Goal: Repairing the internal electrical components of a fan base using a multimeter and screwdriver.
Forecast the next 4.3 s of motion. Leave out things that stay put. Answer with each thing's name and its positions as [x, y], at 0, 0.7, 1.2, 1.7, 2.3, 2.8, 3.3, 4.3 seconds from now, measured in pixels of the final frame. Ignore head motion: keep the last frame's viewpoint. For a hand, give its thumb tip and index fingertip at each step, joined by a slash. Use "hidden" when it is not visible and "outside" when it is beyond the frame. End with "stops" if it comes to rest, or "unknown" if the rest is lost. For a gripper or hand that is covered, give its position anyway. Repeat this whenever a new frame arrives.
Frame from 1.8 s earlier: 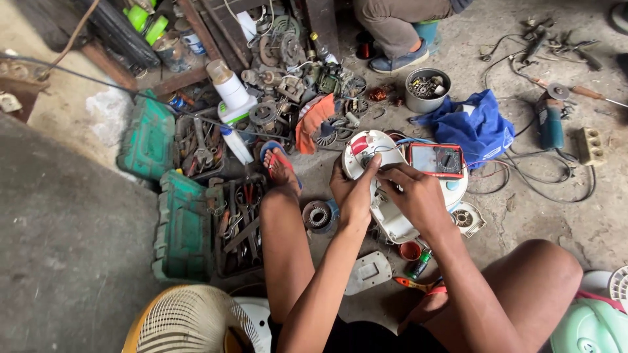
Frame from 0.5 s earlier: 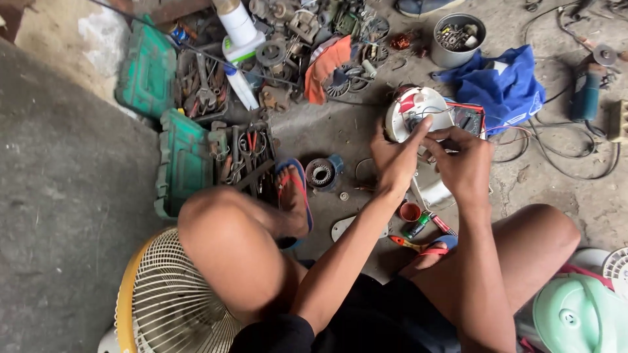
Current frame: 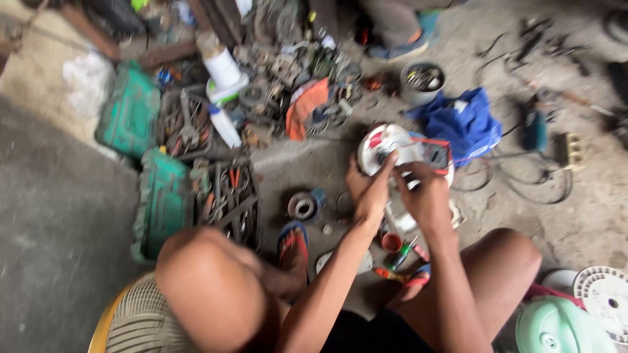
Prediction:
white plastic fan housing with wires: [394, 181] [392, 182] [400, 187] [393, 186] [374, 200] [373, 199] [374, 198] [380, 198]
left hand: [402, 151]/[372, 147] [401, 152]/[375, 148] [413, 154]/[386, 147] [398, 153]/[380, 151] [371, 177]/[367, 172] [369, 177]/[363, 171] [372, 179]/[366, 171] [380, 177]/[360, 176]
right hand: [395, 174]/[396, 173] [392, 179]/[389, 175] [395, 177]/[405, 168] [394, 174]/[392, 173] [374, 192]/[374, 187] [375, 190]/[374, 186] [376, 191]/[377, 191] [377, 186]/[377, 192]

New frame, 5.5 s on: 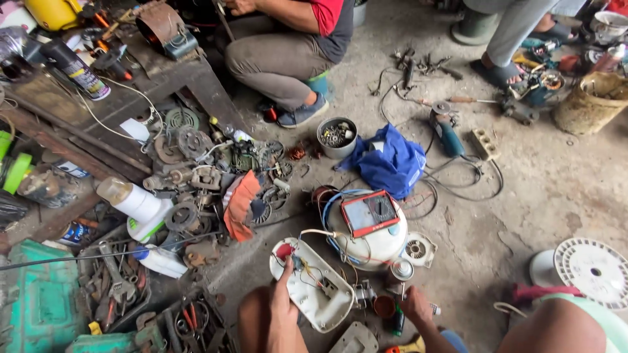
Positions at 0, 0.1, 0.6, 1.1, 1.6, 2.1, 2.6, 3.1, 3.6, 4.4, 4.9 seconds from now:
white plastic fan housing with wires: [314, 285] [315, 287] [320, 291] [317, 287] [323, 277] [331, 286] [337, 280] [343, 286] [348, 281] [346, 280] [350, 284]
green and black screwdriver: [399, 318] [400, 322] [401, 315] [410, 292] [410, 254] [360, 259] [360, 240] [356, 246] stops
left hand: [289, 264]/[295, 257] [290, 265]/[298, 261] [298, 270]/[302, 264] [295, 265]/[301, 261] [307, 256]/[306, 253] [315, 263]/[321, 258] [323, 256]/[321, 258] [330, 261]/[319, 264] [336, 257]/[322, 259] [337, 256]/[325, 259] [343, 259]/[328, 260]
right hand: [399, 296]/[407, 291] [391, 300]/[408, 302] [395, 296]/[406, 302] [416, 283]/[418, 288] [409, 235]/[405, 224] [366, 274]/[346, 240] [345, 265]/[347, 241] [348, 261]/[357, 240] [340, 265]/[349, 243] [340, 262]/[352, 243] [337, 264]/[346, 238]

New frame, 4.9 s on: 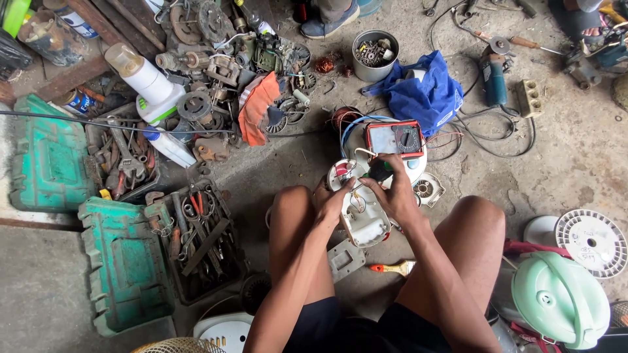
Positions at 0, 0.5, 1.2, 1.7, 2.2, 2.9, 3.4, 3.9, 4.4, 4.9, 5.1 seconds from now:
white plastic fan housing with wires: [358, 203] [347, 198] [331, 194] [330, 190] [327, 191] [330, 191] [331, 193] stops
green and black screwdriver: [377, 171] [386, 172] [372, 181] [369, 189] [366, 190] [371, 186] stops
left hand: [359, 179]/[342, 176] [353, 173]/[336, 167] [335, 173]/[320, 163] [335, 168]/[318, 158] [334, 172]/[318, 160] [337, 172]/[320, 160] [341, 175]/[324, 162] stops
right hand: [358, 181]/[376, 157] [380, 173]/[384, 159] [379, 187]/[391, 171] [377, 207]/[387, 181] [369, 208]/[384, 187] [371, 194]/[391, 184] [365, 195]/[389, 190] [367, 196]/[391, 185] [366, 195]/[391, 187] [366, 195]/[389, 186] [374, 183]/[395, 195]

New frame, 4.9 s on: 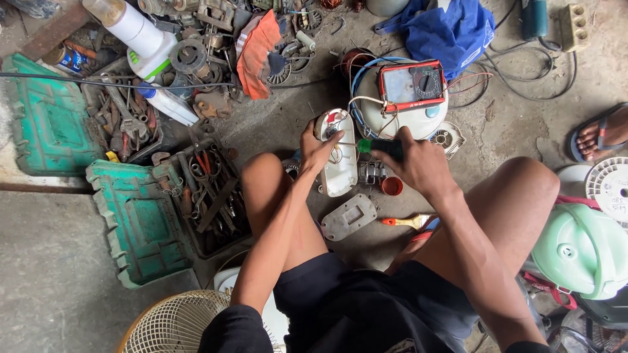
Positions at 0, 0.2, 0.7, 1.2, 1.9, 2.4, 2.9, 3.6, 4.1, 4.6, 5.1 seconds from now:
green and black screwdriver: [376, 146] [380, 148] [379, 146] [378, 146] [375, 154] [388, 144] [389, 136] [388, 136] [388, 132] [387, 133] [386, 138]
right hand: [374, 154]/[399, 143] [383, 140]/[405, 153] [384, 136]/[408, 151] [382, 141]/[408, 153] [378, 169]/[391, 147] [385, 148]/[401, 145] [388, 143]/[401, 136] [386, 142]/[401, 136] [389, 144]/[399, 123] [390, 147]/[395, 126] [389, 134]/[412, 146]

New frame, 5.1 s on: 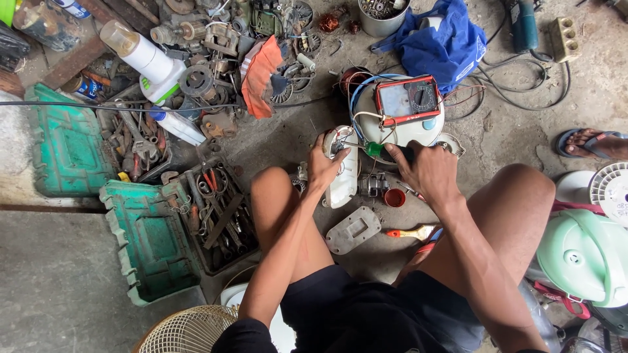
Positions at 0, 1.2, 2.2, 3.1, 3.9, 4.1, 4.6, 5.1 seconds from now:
white plastic fan housing with wires: [341, 167] [349, 170] [357, 182] stops
green and black screwdriver: [385, 151] [389, 145] [389, 138] [390, 136] [392, 135] [390, 137] [388, 139] [383, 138]
left hand: [352, 150]/[334, 136] [358, 156]/[338, 126] [370, 165]/[359, 139] [373, 171]/[362, 147] stops
right hand: [388, 147]/[411, 158] [396, 141]/[411, 139] [381, 143]/[395, 113] [383, 141]/[396, 107] [388, 140]/[399, 109] [394, 139]/[395, 111] [402, 139]/[391, 114] [396, 136]/[392, 106]

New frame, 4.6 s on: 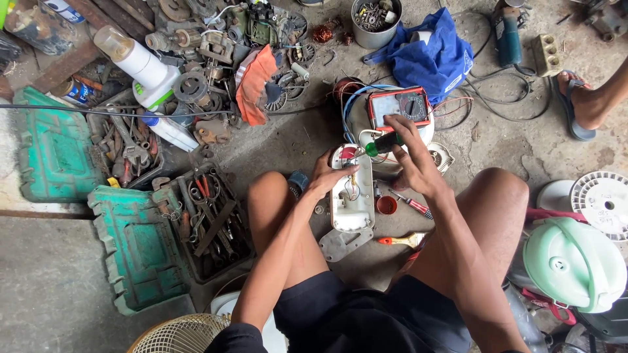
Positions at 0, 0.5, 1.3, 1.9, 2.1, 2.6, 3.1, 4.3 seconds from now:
white plastic fan housing with wires: [351, 188] [352, 191] [353, 186] [339, 175] [334, 172] [334, 178] [333, 178] [331, 174]
green and black screwdriver: [381, 144] [376, 143] [381, 140] [378, 149] [376, 147] [372, 156] [372, 160] [376, 162]
left hand: [361, 169]/[347, 149] [364, 173]/[350, 153] [363, 167]/[348, 145] [346, 157]/[328, 133] [341, 154]/[322, 130] [343, 160]/[329, 134] stops
right hand: [394, 144]/[383, 120] [389, 141]/[384, 112] [380, 143]/[382, 121] [387, 144]/[403, 139] [392, 161]/[399, 142] [380, 171]/[390, 146] [378, 179]/[394, 144] [369, 172]/[389, 158]

